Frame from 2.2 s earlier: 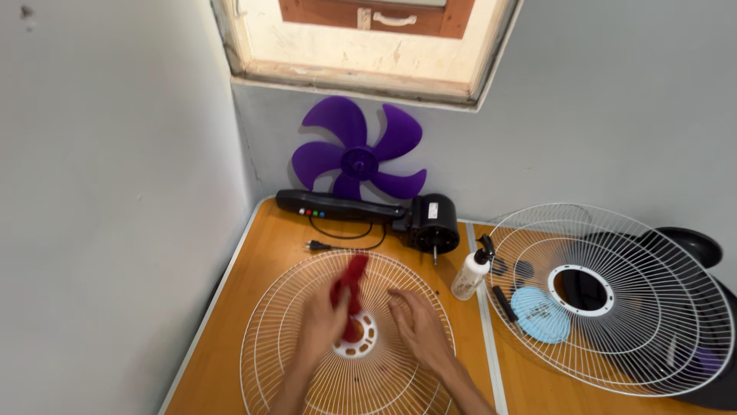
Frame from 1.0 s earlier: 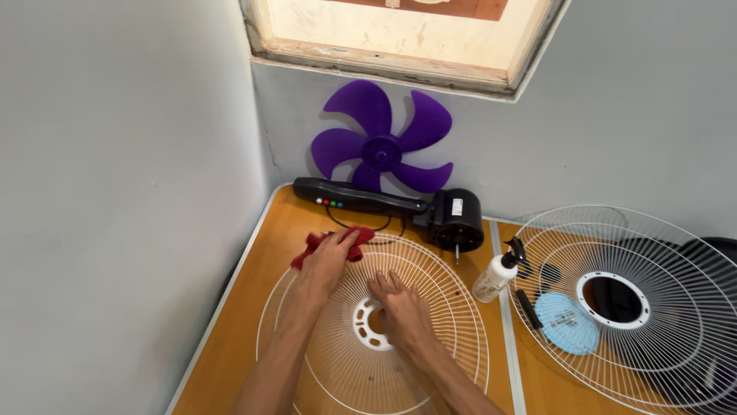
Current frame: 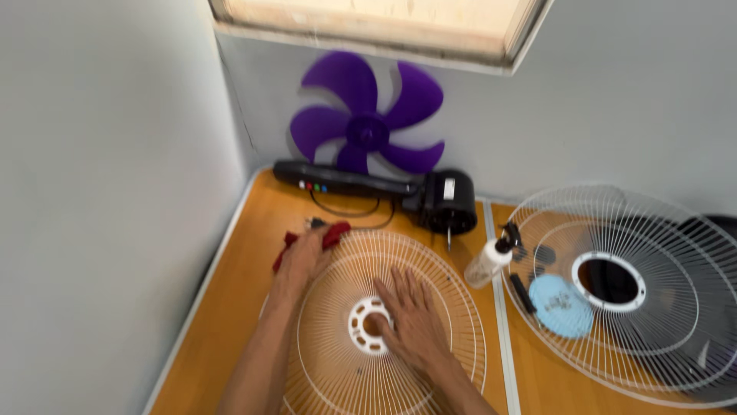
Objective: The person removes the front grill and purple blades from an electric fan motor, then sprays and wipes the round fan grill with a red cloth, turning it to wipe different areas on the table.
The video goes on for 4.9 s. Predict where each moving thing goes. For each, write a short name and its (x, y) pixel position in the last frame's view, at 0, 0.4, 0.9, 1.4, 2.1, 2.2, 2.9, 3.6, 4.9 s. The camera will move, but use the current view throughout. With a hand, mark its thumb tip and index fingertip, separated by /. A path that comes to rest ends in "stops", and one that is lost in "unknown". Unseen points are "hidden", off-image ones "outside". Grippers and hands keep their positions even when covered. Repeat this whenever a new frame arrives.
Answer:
red cloth: (310, 241) (322, 241) (346, 296) (330, 215) (342, 292) (343, 298) (381, 278) (392, 262) (359, 257)
left hand: (336, 248)/(334, 225) (321, 245)/(336, 224) (343, 324)/(366, 291) (317, 228)/(334, 205) (343, 315)/(364, 287) (340, 325)/(364, 297) (368, 307)/(403, 277) (381, 307)/(407, 270) (357, 289)/(381, 251)
right hand: (374, 316)/(378, 280) (379, 306)/(378, 274) (381, 314)/(386, 292) (375, 306)/(377, 272) (379, 310)/(387, 277) (379, 313)/(392, 270) (436, 303)/(435, 280) stops

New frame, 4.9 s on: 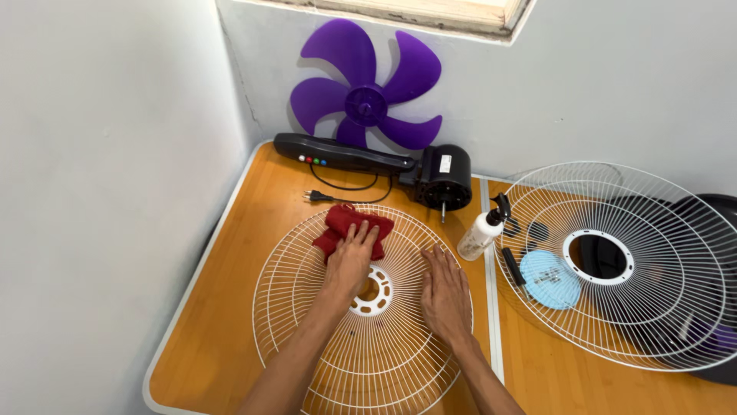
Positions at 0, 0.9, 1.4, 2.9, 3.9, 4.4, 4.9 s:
red cloth: (352, 231) (327, 334) (405, 217) (375, 222) (411, 234) (424, 290) (443, 284)
left hand: (351, 261)/(374, 225) (308, 371)/(348, 351) (403, 236)/(433, 228) (387, 250)/(403, 213) (375, 250)/(366, 214) (374, 254)/(369, 218) (295, 254)/(264, 252)
right hand: (428, 273)/(426, 251) (427, 279)/(424, 256) (425, 273)/(426, 251) (417, 280)/(431, 254) (399, 243)/(403, 221) (426, 323)/(416, 290) (417, 298)/(454, 272)

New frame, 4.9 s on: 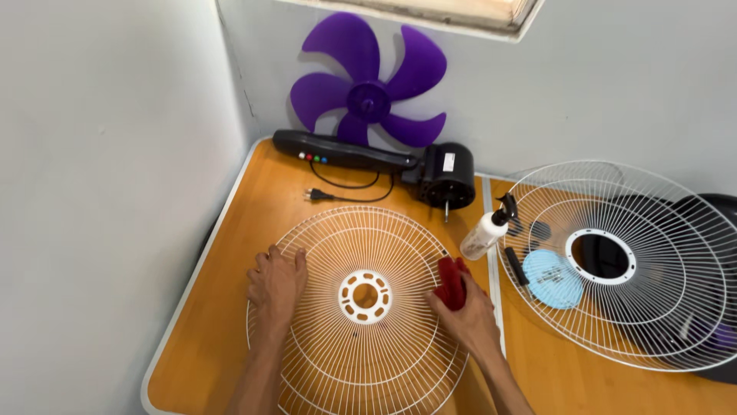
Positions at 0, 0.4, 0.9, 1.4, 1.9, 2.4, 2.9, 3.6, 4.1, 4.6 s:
red cloth: (451, 282) (428, 240) (409, 201) (405, 226) (426, 298) (418, 222) (429, 286) (303, 228) (317, 300) (366, 333)
white round fan grill with slotted hub: (365, 296) (357, 279) (353, 268) (355, 276) stops
left hand: (302, 252)/(270, 250) (303, 262)/(252, 261) (318, 243)/(288, 243) (355, 224)/(341, 200) (354, 225)/(342, 201) (341, 282)/(317, 222) (339, 287)/(317, 222) (290, 253)/(279, 219) (306, 261)/(291, 225) (307, 268)/(293, 227)
right hand: (426, 297)/(461, 271) (405, 259)/(436, 226) (405, 213)/(407, 196) (405, 238)/(401, 219) (426, 323)/(424, 289) (414, 228)/(411, 215) (426, 305)/(428, 284) (319, 252)/(314, 237) (325, 324)/(311, 296) (391, 347)/(357, 334)

